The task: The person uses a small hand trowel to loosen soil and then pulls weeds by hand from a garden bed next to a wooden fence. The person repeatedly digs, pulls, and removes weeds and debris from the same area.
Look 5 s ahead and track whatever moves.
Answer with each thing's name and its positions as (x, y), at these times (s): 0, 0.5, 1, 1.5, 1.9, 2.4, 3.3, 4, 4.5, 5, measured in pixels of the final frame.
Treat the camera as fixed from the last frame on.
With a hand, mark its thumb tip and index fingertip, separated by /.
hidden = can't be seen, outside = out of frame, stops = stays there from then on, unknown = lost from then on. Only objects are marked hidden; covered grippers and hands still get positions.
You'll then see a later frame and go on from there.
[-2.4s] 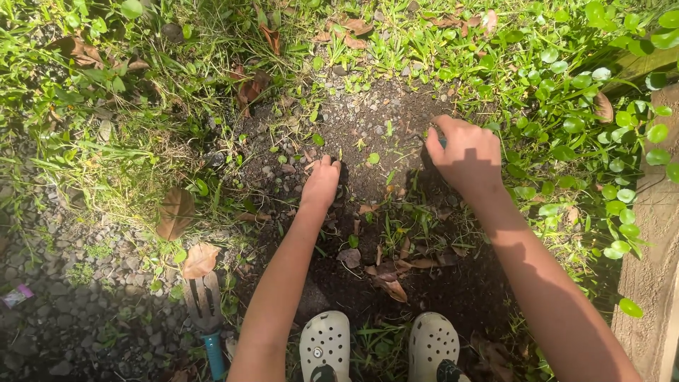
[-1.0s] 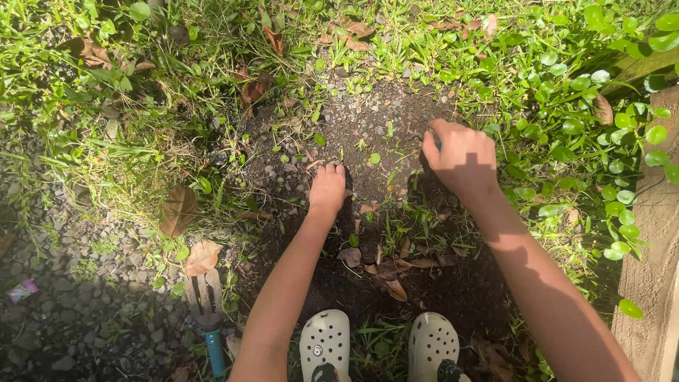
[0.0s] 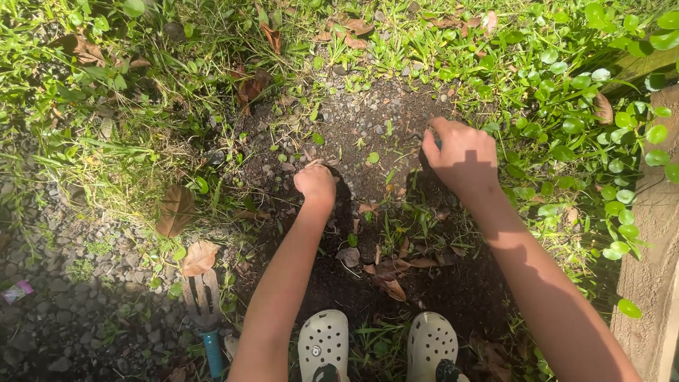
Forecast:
left hand: (324, 178)/(316, 179) (335, 117)/(326, 102) (345, 163)/(342, 171) (372, 239)/(363, 242) (339, 147)/(327, 135) (357, 206)/(360, 203) (350, 153)/(356, 153) (375, 168)/(379, 172) (410, 216)/(410, 194) (319, 96)/(312, 62)

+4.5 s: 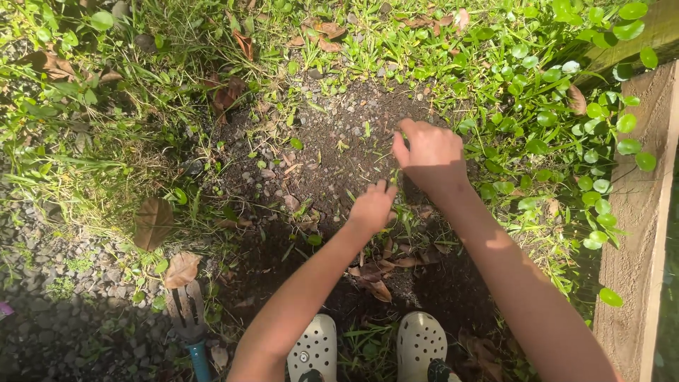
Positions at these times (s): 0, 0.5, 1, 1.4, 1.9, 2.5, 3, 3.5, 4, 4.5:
left hand: (393, 216)/(392, 194) (292, 101)/(283, 67) (372, 169)/(373, 166) (387, 176)/(367, 173) (303, 99)/(273, 71) (338, 171)/(334, 174) (356, 211)/(352, 186) (306, 123)/(271, 102) (332, 139)/(332, 148) (361, 203)/(346, 183)

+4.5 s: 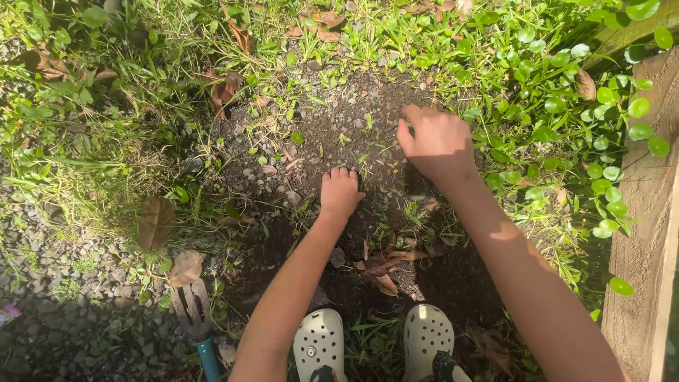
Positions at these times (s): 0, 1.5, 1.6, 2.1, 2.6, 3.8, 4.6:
left hand: (364, 197)/(348, 177) (382, 215)/(368, 199) (378, 213)/(370, 206) (367, 158)/(363, 149) (309, 106)/(285, 79) (384, 208)/(380, 194) (370, 202)/(372, 198)

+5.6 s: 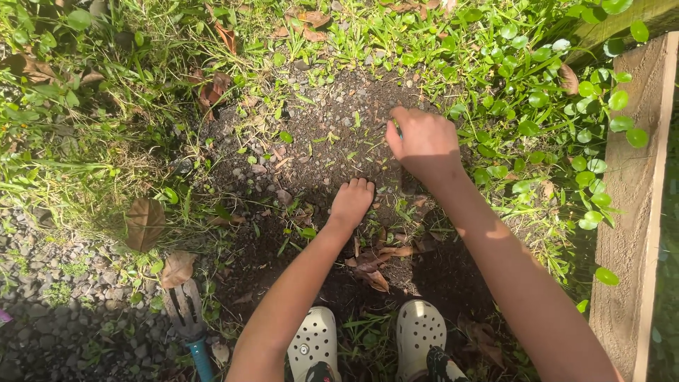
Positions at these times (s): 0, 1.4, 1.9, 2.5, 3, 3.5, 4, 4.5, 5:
hand cultivator with teal handle: (396, 126) (396, 134) (396, 127) (411, 142) hidden hidden hidden outside outside
left hand: (361, 199)/(365, 188) (359, 202)/(361, 196) (353, 202)/(354, 194) (348, 190)/(335, 193) (431, 121)/(427, 127) (444, 187)/(450, 176) (520, 306)/(511, 303) (483, 314)/(506, 319) (474, 280)/(491, 273)
right hand: (387, 123)/(393, 120) (385, 130)/(393, 126) (386, 123)/(394, 121) (423, 169)/(421, 160) (566, 177)/(561, 186) (587, 286)/(575, 286) outside outside outside

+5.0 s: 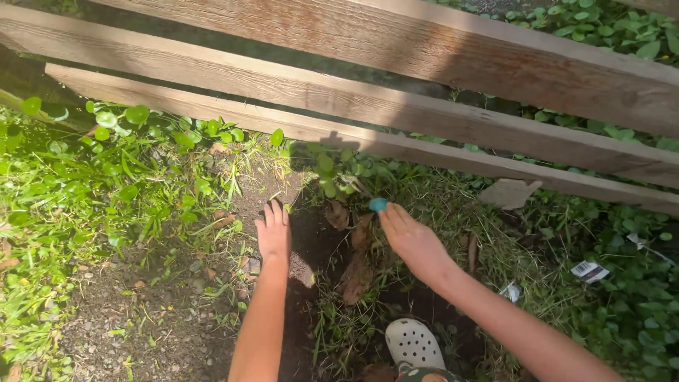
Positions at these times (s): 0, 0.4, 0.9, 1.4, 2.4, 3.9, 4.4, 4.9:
hand cultivator with teal handle: (376, 204) (388, 259) (350, 231) (273, 248) (215, 251) (188, 262) (186, 280) (185, 274)
left hand: (283, 230)/(282, 211) (243, 248)/(237, 231) (264, 244)/(267, 239) (229, 286)/(231, 286) (224, 317)/(216, 315) (225, 338)/(207, 348) (195, 353)/(189, 359) (159, 362)/(163, 354)
right hand: (404, 234)/(386, 216) (421, 281)/(398, 271) (377, 250)/(357, 245) (317, 266)/(285, 255) (233, 248)/(237, 248) (178, 274)/(173, 254) (178, 298)/(177, 283) (187, 289)/(180, 277)

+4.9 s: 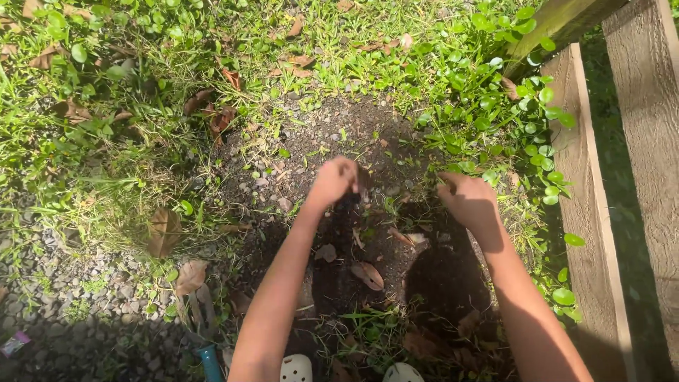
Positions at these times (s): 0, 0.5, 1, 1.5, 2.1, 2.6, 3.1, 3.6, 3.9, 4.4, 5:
hand cultivator with teal handle: (447, 185) (448, 183) (450, 182) (454, 182) (451, 195) (449, 195) (451, 198) (450, 195) (447, 196) (451, 195) (454, 183)
broad dry brown leaf: (367, 276) (376, 279) (296, 69) stops
narrow dry brown leaf: (401, 237) (401, 237) (401, 237) (401, 237) (401, 237) (398, 236) (396, 236) (339, 63) stops
left hand: (355, 177)/(360, 178) (371, 270)/(374, 256) (320, 156)/(298, 130) (369, 233)/(369, 229) (356, 191)/(340, 160) (383, 242)/(406, 226) (380, 240)/(379, 243) (371, 222)/(359, 214) (362, 239)/(359, 236) (387, 218)/(392, 208) (370, 169)/(349, 147)
right hand: (437, 190)/(436, 179) (445, 178)/(455, 150) (437, 176)/(437, 166) (442, 175)/(442, 167) stops

